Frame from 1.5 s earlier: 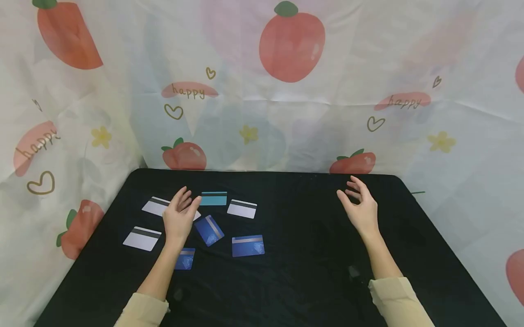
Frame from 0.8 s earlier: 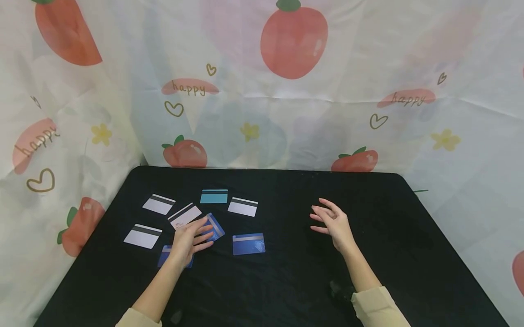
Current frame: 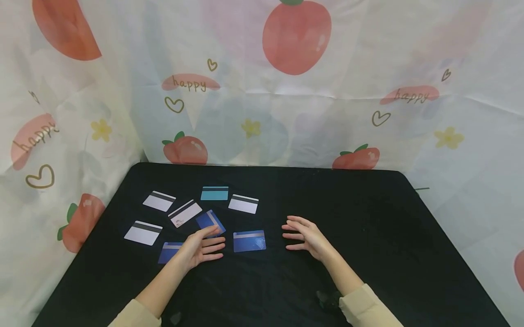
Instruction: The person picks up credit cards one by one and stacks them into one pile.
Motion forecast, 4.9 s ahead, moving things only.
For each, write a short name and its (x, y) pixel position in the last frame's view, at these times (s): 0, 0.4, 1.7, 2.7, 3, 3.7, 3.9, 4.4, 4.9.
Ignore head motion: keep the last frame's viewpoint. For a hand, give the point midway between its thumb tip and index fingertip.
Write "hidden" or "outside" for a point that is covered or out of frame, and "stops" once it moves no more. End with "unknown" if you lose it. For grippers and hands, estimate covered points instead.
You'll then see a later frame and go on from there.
blue credit card: (250, 241) (250, 241) (253, 240) (256, 237) (256, 236) (256, 232) (256, 230) (266, 226) (277, 223)
left hand: (228, 227) (230, 227) (238, 226) (248, 231) (248, 230) (250, 228) (251, 227) (260, 223) (272, 220)
right hand: (296, 218) (289, 222) (286, 225) unknown

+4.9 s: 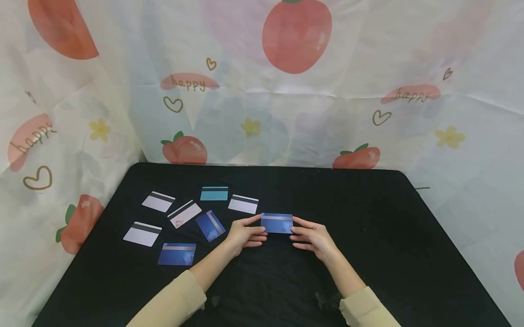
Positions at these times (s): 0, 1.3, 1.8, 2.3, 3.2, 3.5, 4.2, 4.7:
blue credit card: (277, 223) (290, 226) stops
left hand: (273, 220) (285, 223) (285, 223) (286, 223) (286, 223) (283, 222) (256, 204) (240, 197)
right hand: (301, 223) (314, 226) (314, 226) (312, 226) (312, 226) (313, 224) (302, 210) (291, 206)

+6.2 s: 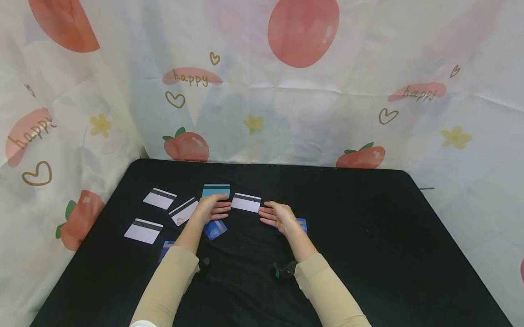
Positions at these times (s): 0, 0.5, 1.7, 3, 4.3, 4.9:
white credit card with black stripe: (246, 203) (246, 203) (246, 201) (260, 204) (287, 217) (293, 223)
left hand: (237, 195) (238, 197) (244, 200) (256, 205) (282, 219) (288, 223)
right hand: (275, 203) (274, 202) (275, 201) (284, 207) (310, 221) (317, 226)

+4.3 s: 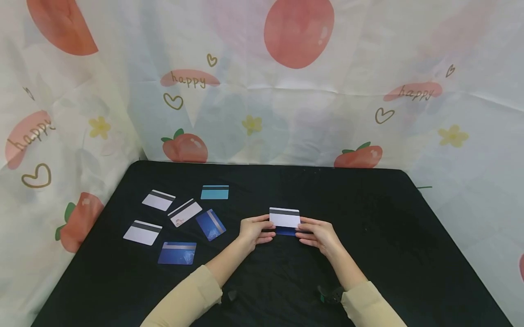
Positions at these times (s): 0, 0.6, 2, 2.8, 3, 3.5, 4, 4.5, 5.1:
white credit card with black stripe: (285, 217) (291, 222) (290, 226) stops
left hand: (280, 219) (287, 223) (287, 226) (287, 225) (287, 225) (288, 226) (287, 226) stops

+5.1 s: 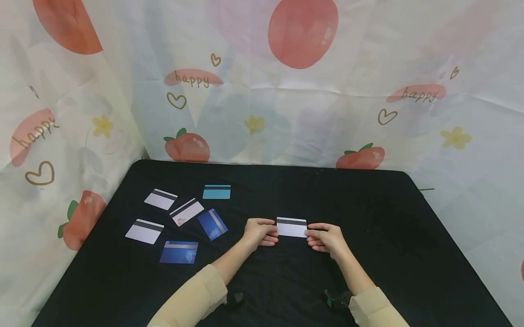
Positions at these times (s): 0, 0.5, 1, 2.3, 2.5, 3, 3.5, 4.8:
left hand: (286, 225) (277, 219) (242, 216) (162, 235) (161, 239) (162, 245) (161, 247) (170, 248)
right hand: (316, 229) (312, 222) (294, 221) (237, 242) (228, 245) (216, 252) (211, 253) (208, 255)

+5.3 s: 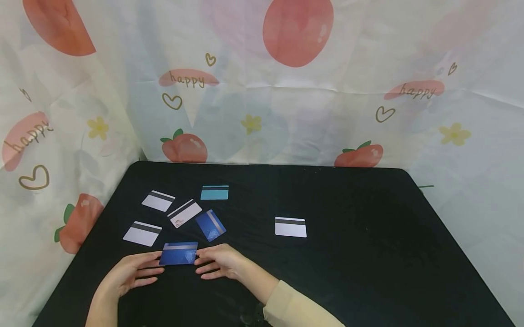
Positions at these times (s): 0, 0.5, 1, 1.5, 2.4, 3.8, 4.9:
blue credit card: (178, 253) (181, 249) (188, 243) (195, 240) (223, 225) (269, 220) (290, 225)
left hand: (171, 253) (175, 251) (181, 246) (188, 242) (217, 227) (264, 221) (286, 225)
right hand: (206, 254) (209, 251) (213, 245) (220, 242) (249, 228) (294, 222) (316, 227)

